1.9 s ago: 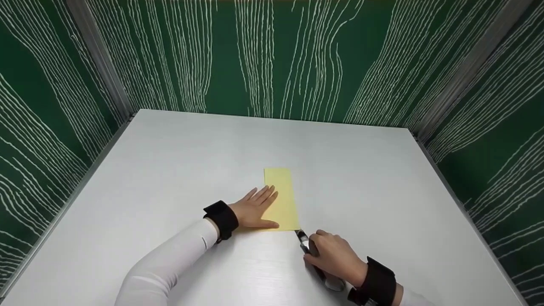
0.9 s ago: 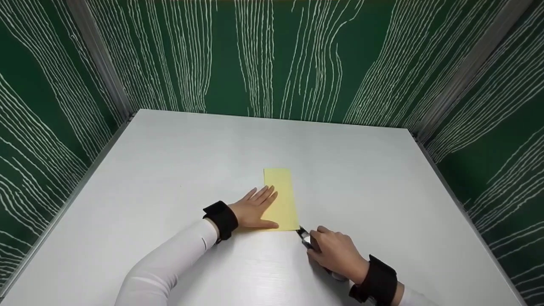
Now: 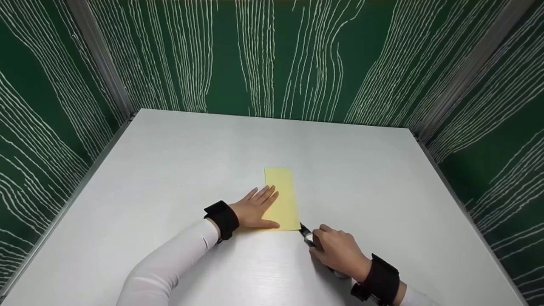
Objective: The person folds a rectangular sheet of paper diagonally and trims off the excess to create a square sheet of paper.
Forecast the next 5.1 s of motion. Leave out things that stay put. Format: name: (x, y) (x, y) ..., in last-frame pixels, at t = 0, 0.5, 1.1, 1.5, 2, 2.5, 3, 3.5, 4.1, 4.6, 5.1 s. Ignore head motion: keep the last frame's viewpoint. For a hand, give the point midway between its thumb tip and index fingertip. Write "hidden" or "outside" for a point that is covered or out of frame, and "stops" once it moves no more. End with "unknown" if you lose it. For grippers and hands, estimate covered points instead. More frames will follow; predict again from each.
silver and black utility knife: (322, 250) (323, 242) (324, 239) (323, 235) (319, 222) (316, 210) (316, 211) (316, 211) (316, 216) (316, 227) (316, 226)
narrow yellow paper strip: (282, 198) (282, 198) (282, 198) (282, 198) (282, 198) (282, 198) (282, 198) (282, 198) (281, 202) (281, 207) (280, 212)
right hand: (325, 245) (325, 234) (327, 234) (326, 230) (323, 217) (321, 208) (320, 207) (320, 208) (321, 214) (321, 223) (320, 224)

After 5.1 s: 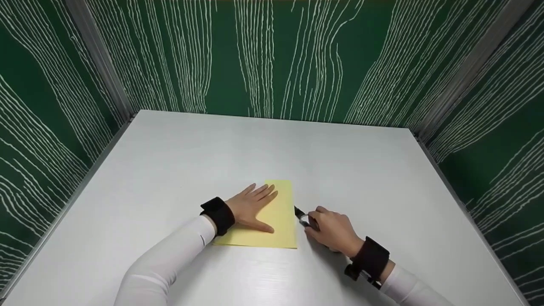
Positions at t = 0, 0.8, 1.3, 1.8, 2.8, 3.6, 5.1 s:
silver and black utility knife: (315, 227) (312, 210) (309, 202) (310, 199) (375, 203) (381, 203) (383, 207)
right hand: (320, 225) (317, 208) (316, 199) (318, 198) (381, 202) (388, 203) (287, 221)

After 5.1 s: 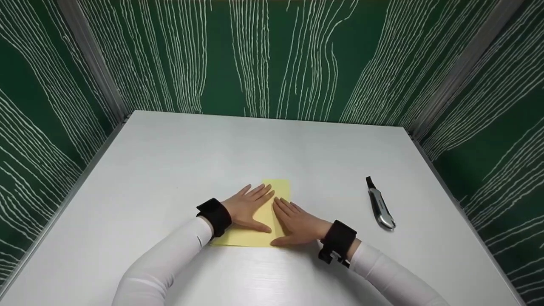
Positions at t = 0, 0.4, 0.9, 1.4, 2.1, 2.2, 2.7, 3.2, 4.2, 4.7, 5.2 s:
narrow yellow paper strip: (277, 212) (277, 212) (277, 212) (290, 211) (310, 211) (314, 211) (324, 209) stops

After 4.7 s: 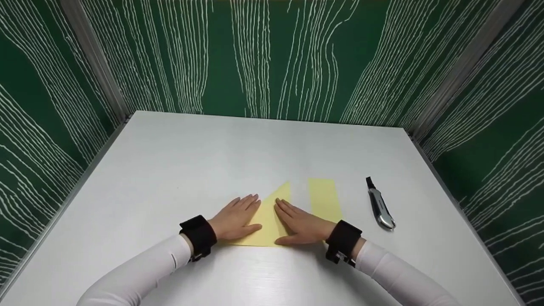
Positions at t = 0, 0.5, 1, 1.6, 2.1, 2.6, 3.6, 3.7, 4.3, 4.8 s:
left hand: (271, 211) (272, 211) (263, 211) (256, 222) (251, 227) (252, 226) (253, 226) (253, 227) (255, 224) (260, 210)

